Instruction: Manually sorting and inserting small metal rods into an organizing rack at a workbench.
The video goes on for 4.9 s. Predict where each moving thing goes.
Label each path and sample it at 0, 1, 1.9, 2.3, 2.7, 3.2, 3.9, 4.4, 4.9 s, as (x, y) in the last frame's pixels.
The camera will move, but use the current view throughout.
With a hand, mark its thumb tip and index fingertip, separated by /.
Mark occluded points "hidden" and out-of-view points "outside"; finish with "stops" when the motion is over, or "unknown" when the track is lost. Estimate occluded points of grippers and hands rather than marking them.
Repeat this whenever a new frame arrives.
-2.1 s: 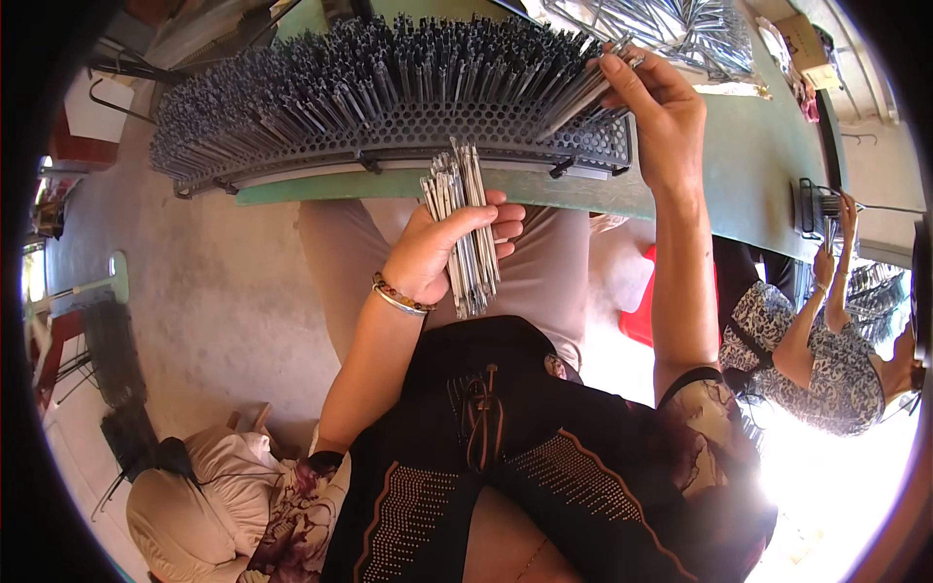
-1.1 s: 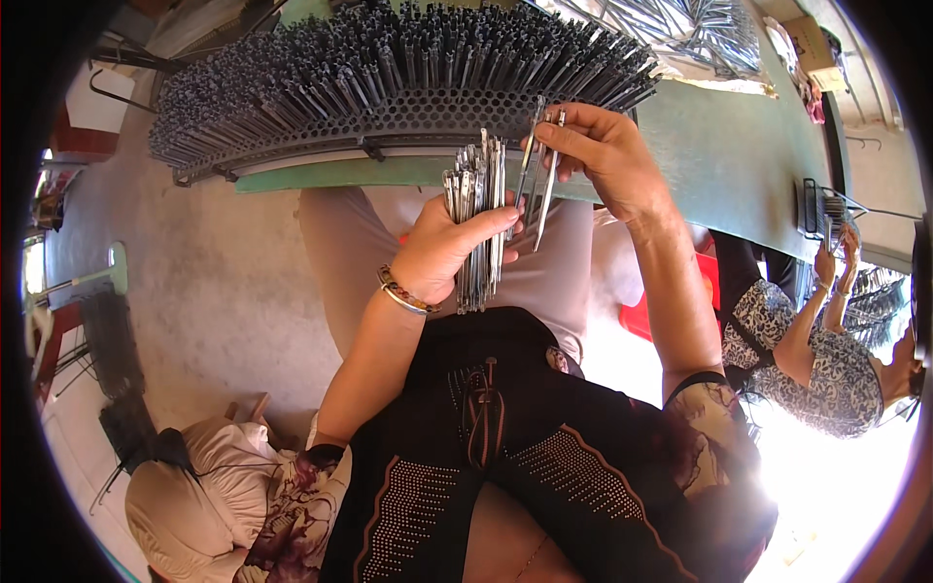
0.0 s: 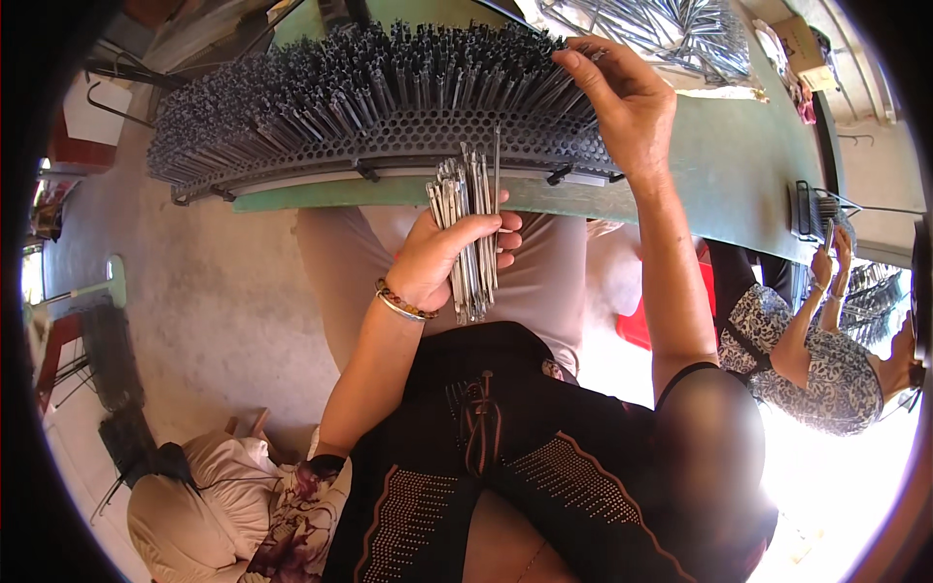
small bunch of metal rods: hidden hidden hidden hidden hidden hidden (523, 210) (597, 125) (589, 97)
left hand: (494, 216)/(502, 198) (497, 222)/(505, 201) (510, 226)/(523, 207) (503, 200)/(517, 197) (505, 213)/(516, 201) (514, 225)/(518, 215) (514, 231)/(515, 219) (517, 210)/(523, 202) (513, 204)/(523, 195)
right hand: (569, 58)/(569, 43) (571, 81)/(571, 64) (574, 107)/(574, 88) (600, 59)/(619, 40) (566, 82)/(576, 70) (527, 174)/(524, 167) (531, 189)/(527, 173) (605, 112)/(603, 98) (592, 79)/(600, 64)

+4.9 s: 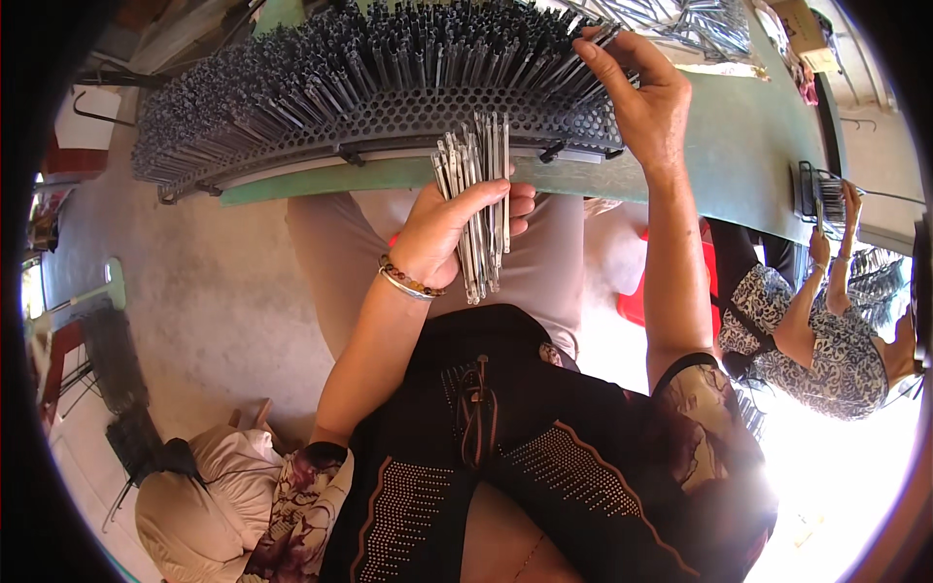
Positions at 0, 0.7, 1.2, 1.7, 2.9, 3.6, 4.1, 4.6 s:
large bundle of metal rods: (475, 207) (474, 207) (473, 208) (472, 206) (424, 210) (420, 210) stops
small bunch of metal rods: (583, 70) (587, 70) (566, 68) hidden (409, 49) (387, 52) hidden hidden
left hand: (504, 183)/(515, 174) (497, 185)/(510, 177) (497, 184)/(508, 186) (499, 193)/(506, 190) (447, 191)/(454, 174) (445, 188)/(459, 190) stops
right hand: (585, 51)/(594, 35) (594, 57)/(603, 45) (570, 65)/(578, 47) (583, 60)/(581, 42) (414, 32)/(418, 12) (391, 44)/(392, 5) (391, 46)/outside (382, 68)/(366, 24)

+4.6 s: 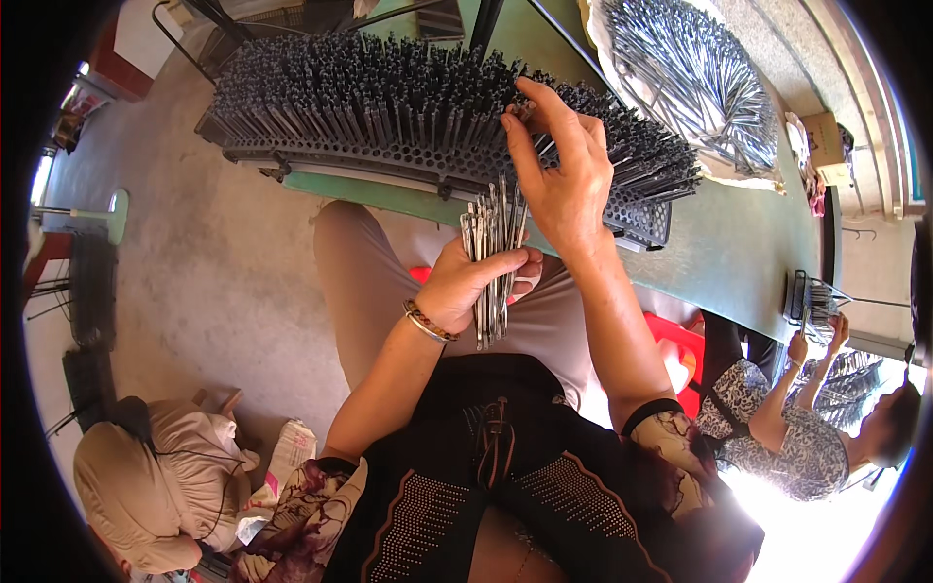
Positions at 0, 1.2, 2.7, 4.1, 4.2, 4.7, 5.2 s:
small bunch of metal rods: hidden hidden hidden (537, 243) (540, 244) (543, 239) (590, 152)
left hand: (525, 250)/(529, 248) (537, 255)/(542, 237) (524, 249)/(534, 245) (531, 256)/(540, 242) (536, 265)/(546, 247) (529, 259)/(536, 249) (517, 243)/(527, 235)
right hand: (514, 125)/(523, 85) (541, 202)/(544, 191) (542, 105)/(569, 73) (532, 209)/(534, 210) (537, 203)/(537, 210) (551, 204)/(547, 194) (613, 125)/(614, 111)

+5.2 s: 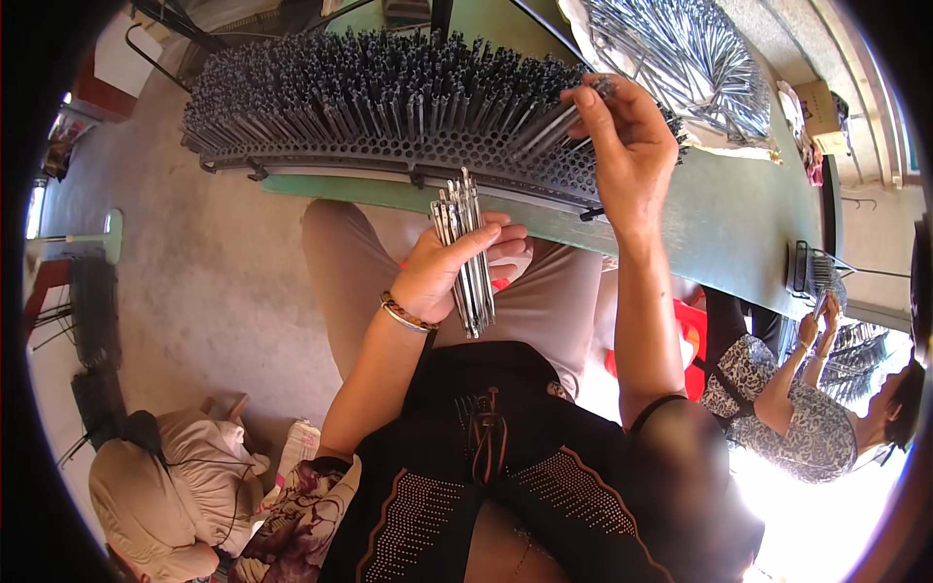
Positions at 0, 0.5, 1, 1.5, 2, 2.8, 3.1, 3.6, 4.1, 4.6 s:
large bundle of metal rods: (465, 254) (470, 258) (475, 263) (480, 265) (493, 269) (484, 269) (479, 257) (486, 259) (490, 261) (495, 262)
small bunch of metal rods: (560, 125) (534, 112) (524, 113) hidden hidden hidden hidden hidden hidden hidden
small bunch of metal rods: hidden hidden hidden hidden hidden (519, 250) (577, 190) (572, 120) hidden hidden
left hand: (493, 227)/(505, 218) (498, 234)/(511, 224) (505, 238)/(515, 234) (509, 241)/(520, 236) (526, 249)/(538, 237) (522, 251)/(530, 241) (511, 234)/(520, 227) (517, 236)/(525, 223) (518, 239)/(529, 226) (527, 240)/(538, 227)
right hand: (582, 95)/(583, 80) (540, 96)/(551, 74) (528, 105)/(537, 80) (528, 119)/(530, 94) (528, 216)/(524, 215) (533, 219)/(527, 221) (591, 169)/(586, 156) (578, 105)/(583, 88) (558, 117)/(559, 93) (537, 209)/(535, 207)

